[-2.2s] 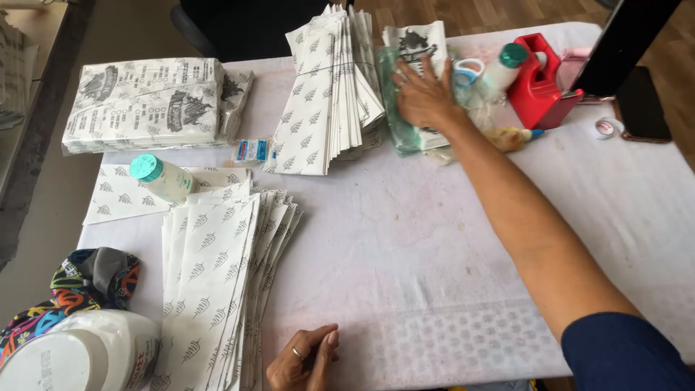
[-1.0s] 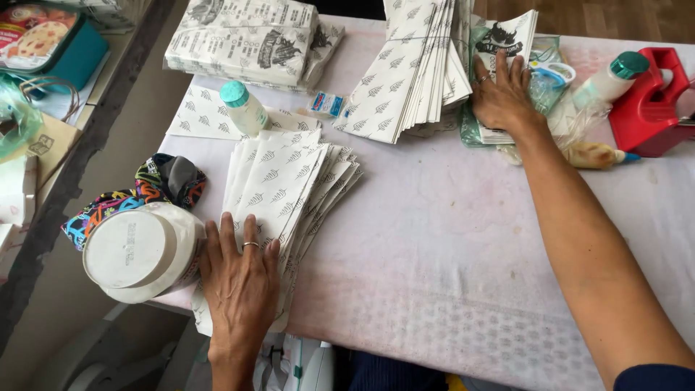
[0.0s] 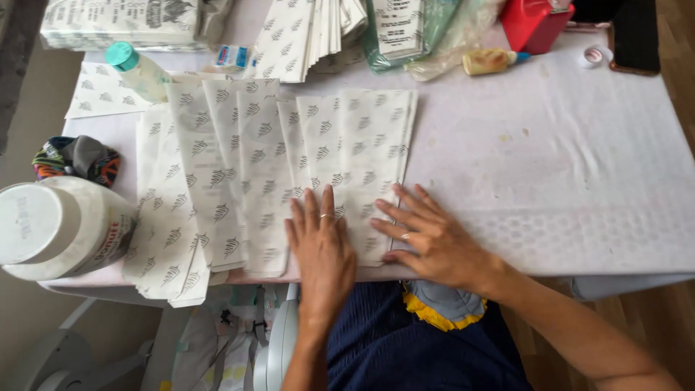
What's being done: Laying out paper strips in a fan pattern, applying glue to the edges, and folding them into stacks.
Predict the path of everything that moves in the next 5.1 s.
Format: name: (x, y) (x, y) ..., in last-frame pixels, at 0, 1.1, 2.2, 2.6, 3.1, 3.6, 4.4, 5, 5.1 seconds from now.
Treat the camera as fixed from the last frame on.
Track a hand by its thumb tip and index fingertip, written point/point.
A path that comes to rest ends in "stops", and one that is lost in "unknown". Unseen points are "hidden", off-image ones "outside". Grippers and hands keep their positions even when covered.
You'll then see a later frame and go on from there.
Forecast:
printed white paper strip: (375, 174) (448, 178) (539, 169) (664, 168) (671, 167) (671, 167) (671, 167) (688, 168) (688, 170)
printed white paper strip: (321, 168) (392, 175) (399, 161) (512, 178) (515, 180) (514, 173) (504, 171) (629, 167) (629, 168)
printed white paper strip: (293, 163) (311, 170) stops
left hand: (344, 223)/(330, 188) (462, 276)/(464, 269) (377, 259)/(400, 221) (498, 258)/(531, 238) (516, 285)/(519, 271) (519, 274)/(521, 267) (507, 268)/(521, 236) (635, 265)/(645, 233) (637, 264)/(647, 232)
right hand: (378, 258)/(366, 225) (482, 279)/(482, 269) (571, 264)/(569, 246) outside/(694, 237) (527, 281)/(539, 263) (533, 271)/(539, 253) (601, 252)/(599, 237) outside outside

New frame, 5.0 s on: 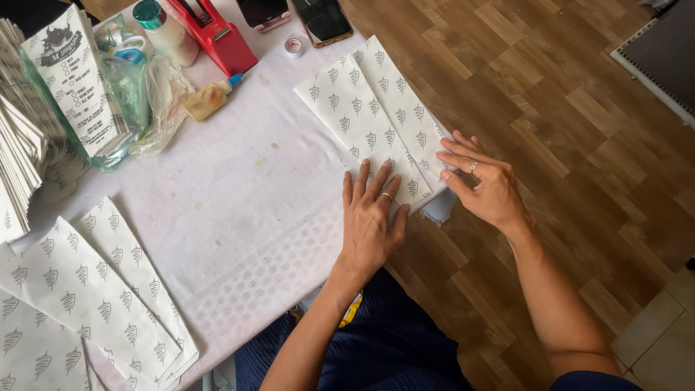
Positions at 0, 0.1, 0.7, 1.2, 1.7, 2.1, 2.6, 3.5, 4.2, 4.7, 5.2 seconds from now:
printed white paper strip: (92, 304) (92, 304) (92, 304) (230, 208) (234, 211) (239, 214) (244, 211) (327, 151) (329, 154) stops
printed white paper strip: (139, 274) (139, 274) (139, 274) (139, 274) (139, 274) (139, 274) (139, 274) (139, 274) (139, 274) (139, 274) (250, 206)
left hand: (406, 209)/(399, 179) (407, 207)/(400, 177) (187, 322)/(174, 271) (284, 266)/(284, 228) (303, 300)/(290, 290) (294, 297)/(291, 293) (288, 292)/(290, 275) (372, 231)/(366, 201) (373, 232)/(370, 203) (189, 328)/(184, 283) (285, 273)/(280, 265)
right hand: (440, 172)/(435, 156) (440, 174)/(434, 156) (452, 174)/(451, 158) (340, 244)/(327, 229) (306, 290)/(288, 271) (304, 286)/(293, 275) (309, 277)/(304, 275) (406, 197)/(399, 183) (407, 199)/(403, 183) (428, 193)/(427, 178) (309, 287)/(294, 269)

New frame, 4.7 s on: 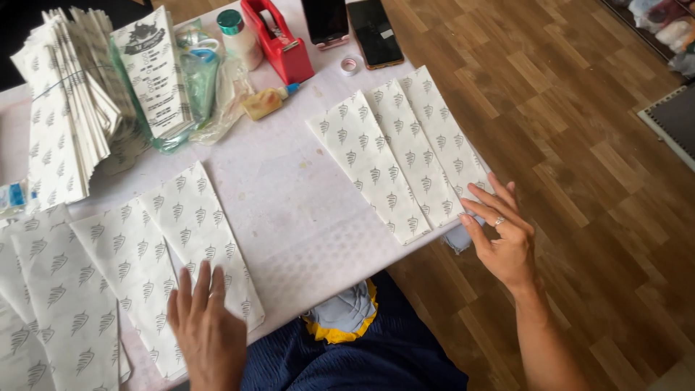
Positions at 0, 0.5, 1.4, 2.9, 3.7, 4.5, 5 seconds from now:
printed white paper strip: (203, 243) (284, 206) (282, 208) (332, 185) (338, 187) stops
printed white paper strip: (136, 282) (136, 282) (136, 282) (150, 279) (258, 222) (264, 220) (297, 207)
left hand: (213, 313)/(216, 268) (315, 272)/(312, 264) (326, 286)/(320, 279) (169, 356)/(168, 297) (302, 311)/(292, 301) (295, 303)/(294, 277) (327, 285)/(327, 261)
right hand: (462, 217)/(463, 202) (335, 290)/(326, 269) (335, 280)/(334, 275) (373, 254)/(367, 245) (313, 303)/(309, 296) (346, 269)/(337, 262) (365, 262)/(360, 243)

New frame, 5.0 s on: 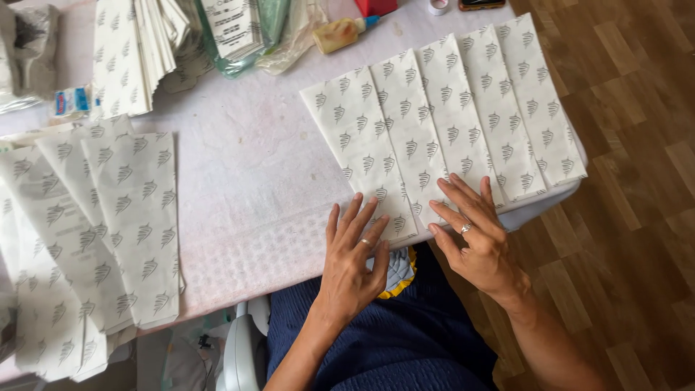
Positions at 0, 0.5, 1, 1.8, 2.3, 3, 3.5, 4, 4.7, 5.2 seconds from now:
printed white paper strip: (138, 228) (185, 214) (309, 175) (317, 171) (319, 170) (329, 169) stops
printed white paper strip: (67, 179) (67, 179) (67, 179) (67, 179) (67, 179) (275, 177) (269, 186) (260, 191) (272, 188) (272, 188)
printed white paper strip: (63, 239) (63, 239) (63, 239) (63, 239) (63, 239) (63, 239) (63, 239) (63, 239) (63, 239) (218, 205)
left hand: (385, 241)/(390, 216) (206, 273)/(212, 238) (352, 207)/(341, 188) (347, 264)/(344, 261) (334, 257)/(342, 252) (317, 239)/(314, 213) (308, 248)/(303, 226) (306, 279)/(300, 272) (198, 270)/(205, 259) (251, 265)/(260, 231)
right hand: (429, 224)/(429, 203) (395, 234)/(389, 222) (394, 235)/(386, 221) (363, 258)/(362, 254) (364, 247)/(363, 245) (372, 244)/(348, 239) (364, 248)/(349, 244) (315, 271)/(314, 267) (320, 262)/(321, 264) (318, 264)/(309, 260)

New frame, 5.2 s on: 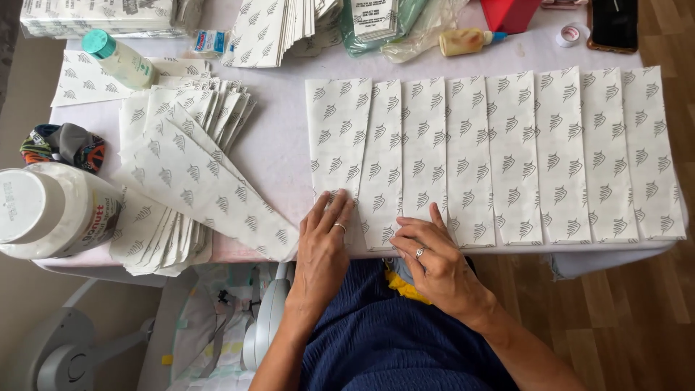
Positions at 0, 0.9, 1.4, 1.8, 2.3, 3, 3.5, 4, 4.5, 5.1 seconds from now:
printed white paper strip: (212, 182) (212, 182) (212, 182) (255, 170) (296, 165) (294, 168) (296, 170) (305, 166) stops
printed white paper strip: hidden hidden hidden (178, 167) (178, 167) (178, 167) (178, 167) (232, 172) (224, 174) (241, 167)
left hand: (333, 230)/(351, 201) (337, 254)/(336, 249) (307, 239)/(317, 233) (301, 229)/(296, 204) (301, 232)/(304, 210) (293, 255)/(290, 252) (282, 249)/(282, 244) (259, 234)/(249, 208) (255, 243)/(247, 232) (253, 258)/(251, 248)
right hand: (399, 247)/(392, 240) (345, 252)/(350, 249) (353, 243)/(353, 244) (352, 246)/(350, 246) (351, 244)/(349, 241) (302, 253)/(307, 252) (308, 249)/(310, 251) (309, 250)/(308, 252) (296, 252)/(288, 249) (261, 260)/(267, 254)

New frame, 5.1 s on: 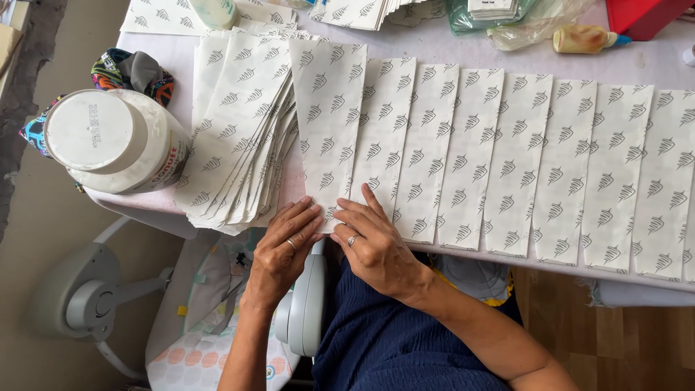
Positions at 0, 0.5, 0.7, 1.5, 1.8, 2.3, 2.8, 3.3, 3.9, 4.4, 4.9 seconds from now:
yellowish glue bottle with blue tip: (584, 39) (584, 39) (584, 39) (584, 39) (584, 39) (599, 46) outside outside outside outside outside
left hand: (322, 230)/(324, 220) (323, 228)/(323, 224) (322, 225)/(320, 223) (318, 216)/(327, 208) (314, 221)/(327, 213) (467, 204)/(475, 199) outside outside outside outside outside
right hand: (329, 234)/(335, 229) (333, 230)/(339, 231) (336, 229)/(340, 230) (350, 216)/(337, 212) (452, 148)/(437, 137) (579, 65)/(600, 41) outside outside outside outside outside

